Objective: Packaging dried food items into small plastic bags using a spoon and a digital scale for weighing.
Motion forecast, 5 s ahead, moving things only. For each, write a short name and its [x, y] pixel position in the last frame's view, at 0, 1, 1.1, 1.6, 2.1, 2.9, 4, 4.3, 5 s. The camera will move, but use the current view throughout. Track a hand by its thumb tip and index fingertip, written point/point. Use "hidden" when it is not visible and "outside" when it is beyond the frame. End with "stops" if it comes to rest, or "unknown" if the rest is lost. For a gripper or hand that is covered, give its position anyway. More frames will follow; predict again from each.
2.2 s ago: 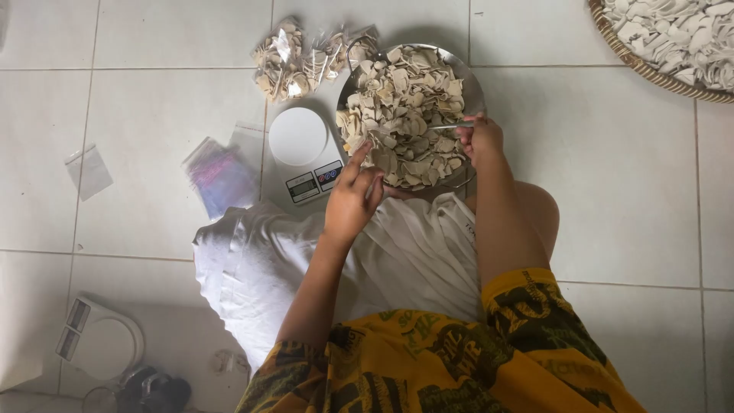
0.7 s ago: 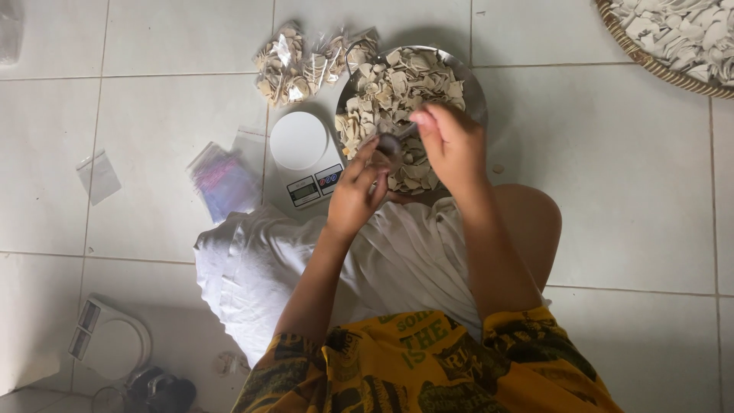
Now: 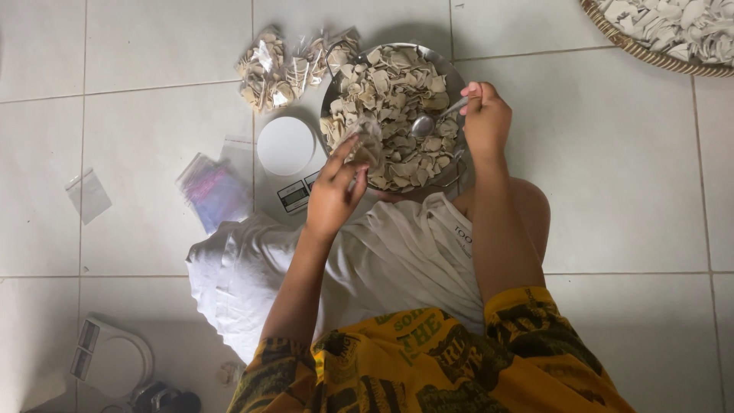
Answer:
metal spoon: [438, 117] [423, 129] [421, 130] [430, 129] [448, 111] [430, 131] [366, 147] [404, 109] [422, 105]
small clear plastic bag: [365, 146] [340, 164] [338, 163] [336, 165] [340, 161] [345, 161] [352, 164] [341, 162] [279, 147]
left hand: [361, 165]/[365, 165] [341, 190]/[344, 189] [341, 189]/[343, 188] [339, 190]/[342, 188] [344, 189]/[347, 187] [347, 187]/[349, 187] [355, 178]/[358, 177] [340, 175]/[345, 173] [274, 148]/[275, 145]
right hand: [477, 84]/[464, 98] [463, 114]/[448, 120] [456, 114]/[442, 121] [465, 116]/[453, 121] [481, 87]/[473, 97] [466, 101]/[454, 113] [389, 120]/[382, 126] [476, 103]/[453, 101] [495, 87]/[473, 92]

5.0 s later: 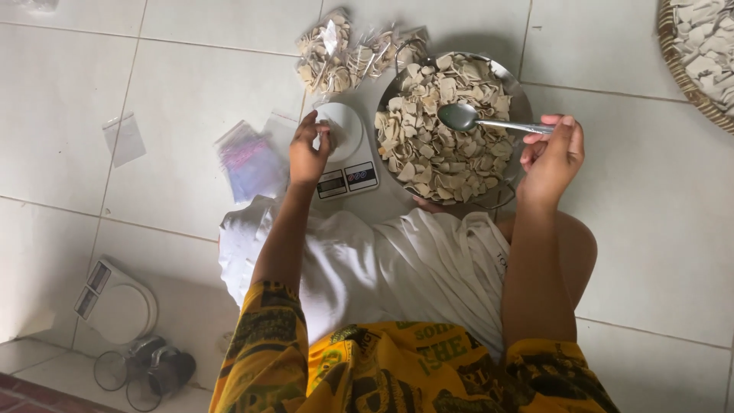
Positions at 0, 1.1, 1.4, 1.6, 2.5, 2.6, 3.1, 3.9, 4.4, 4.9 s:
metal spoon: [491, 122] [501, 120] [504, 119] [500, 118] [503, 125] [504, 125] [496, 125] [487, 132] [472, 135] [472, 135]
small clear plastic bag: [328, 131] [324, 135] [324, 135] [324, 135] [326, 130] [324, 128] [336, 128] [408, 155] [401, 166] [396, 170]
left hand: [324, 131]/[325, 128] [244, 154]/[246, 150] [257, 152]/[259, 149] [296, 147]/[293, 138] [311, 137]/[309, 135] [312, 134]/[312, 130] [334, 140]/[334, 130] [404, 170]/[404, 167] [399, 182]/[397, 178] [394, 182]/[392, 179]
right hand: [573, 121]/[547, 119] [582, 121]/[555, 125] [587, 122]/[559, 124] [583, 120]/[555, 122] [554, 111]/[535, 116] [546, 113]/[532, 116] [532, 116]/[520, 119] [532, 119]/[514, 127] [523, 125]/[505, 129] [518, 123]/[499, 129]

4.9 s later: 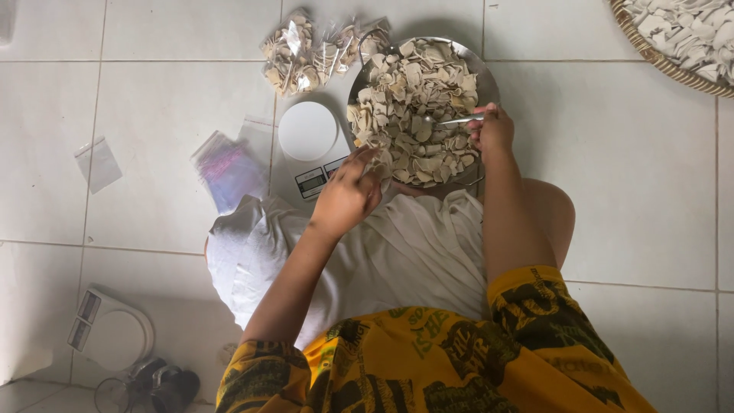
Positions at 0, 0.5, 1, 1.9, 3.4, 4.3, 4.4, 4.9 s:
metal spoon: [450, 122] [458, 124] [462, 109] [459, 136] [414, 132] [421, 132] [419, 135] [440, 138]
small clear plastic bag: [377, 164] [390, 148] [397, 145] [361, 155] [266, 53] stops
small clear plastic bag: [257, 137] [257, 137] [257, 137] [257, 137] [257, 137] [257, 137] [257, 137] [240, 132]
left hand: [377, 177]/[375, 174] [382, 167]/[380, 165] [397, 157]/[395, 157] [353, 161]/[347, 162] [248, 40]/[248, 25] [249, 139]/[234, 125] [263, 154]/[236, 137] [243, 145]/[244, 139]
right hand: [492, 104]/[475, 112] [502, 112]/[484, 117] [533, 82]/[504, 92] [524, 108]/[496, 111] [447, 118]/[440, 128] [456, 117]/[448, 127] [454, 118]/[443, 127] [485, 107]/[467, 129]

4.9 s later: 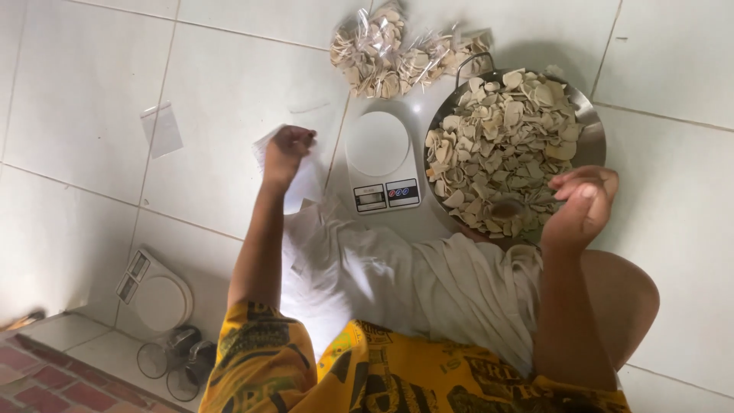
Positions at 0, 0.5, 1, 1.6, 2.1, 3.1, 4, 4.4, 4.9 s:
metal spoon: [528, 202] [519, 239] [511, 273] hidden hidden hidden [594, 174] [585, 150] [574, 158]
small clear plastic bag: [307, 128] [459, 221] [471, 229] [463, 227] [470, 232] [458, 227] [445, 230] [441, 233] [444, 236]
left hand: [308, 143]/[309, 136] [459, 236]/[453, 228] [460, 231]/[458, 229] [427, 234]/[430, 218] [466, 257]/[482, 243] [451, 243]/[454, 235] [438, 234]/[440, 236] [435, 240]/[438, 242] [432, 246]/[434, 251]
right hand: [595, 189]/[561, 198] [487, 233]/[494, 201] [527, 227]/[497, 217] [487, 238]/[498, 232] [469, 250]/[479, 244] [475, 243]/[481, 239] [664, 170]/[637, 175] [615, 152]/[602, 151] [595, 169]/[591, 161]

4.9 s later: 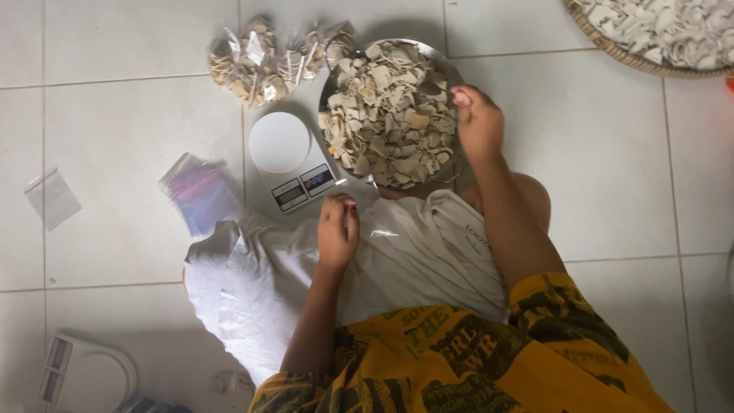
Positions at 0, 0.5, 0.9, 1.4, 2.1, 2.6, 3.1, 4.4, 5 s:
metal spoon: [443, 91] [449, 99] [448, 109] [443, 125] [413, 153] [440, 145] [484, 175] [508, 177] [508, 177]
small clear plastic bag: [359, 193] [359, 188] [357, 185] [372, 173] [346, 189] [359, 197] [401, 204] [398, 169] [409, 178]
steel pan of dried chips: [393, 115] [393, 115] [393, 115] [391, 109] [377, 111] [395, 116] [431, 152] [448, 152] [448, 152]
pale dried chip piece: hidden hidden hidden hidden hidden hidden [380, 52] hidden outside
left hand: [350, 204]/[354, 207] [350, 200]/[352, 201] [345, 200]/[349, 199] [353, 177]/[357, 175] [318, 193]/[324, 193] [339, 206]/[341, 205] [382, 208]/[386, 211] [381, 169]/[383, 170] [396, 177]/[400, 170]
right hand: [461, 93]/[456, 88] [473, 92]/[465, 93] [483, 95]/[470, 102] [469, 122]/[457, 128] [433, 164]/[423, 160] [458, 162]/[451, 166] [518, 189]/[505, 181] [402, 41]/[392, 26] [276, 27]/[269, 10]

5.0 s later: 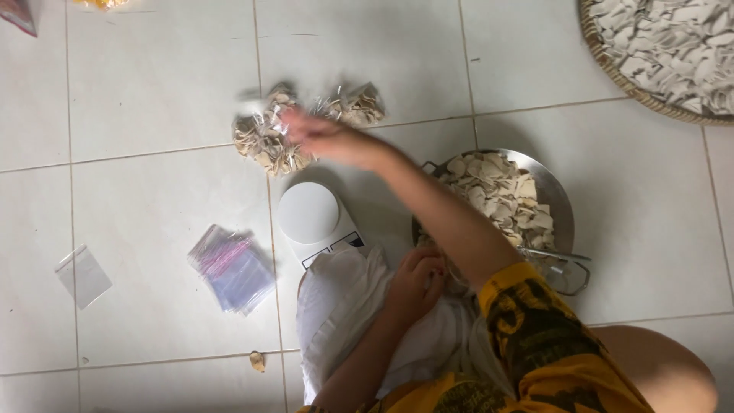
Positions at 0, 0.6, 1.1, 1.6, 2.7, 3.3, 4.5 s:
metal spoon: [550, 255] [550, 255] [543, 260] [561, 255] [526, 255] [533, 246] [522, 255]
small clear plastic bag: [453, 272] [470, 315] [449, 309] [465, 305] [471, 292] [474, 288] [468, 287]
left hand: [438, 270]/[443, 262] [451, 310]/[457, 318] [428, 305]/[434, 310] [444, 301]/[448, 304] [458, 288]/[464, 289] stops
right hand: [311, 130]/[302, 112] [586, 226]/[590, 219] [565, 244]/[575, 244] [577, 234]/[582, 231] [577, 239]/[552, 237] [575, 231]/[553, 232] [562, 233]/[541, 234]

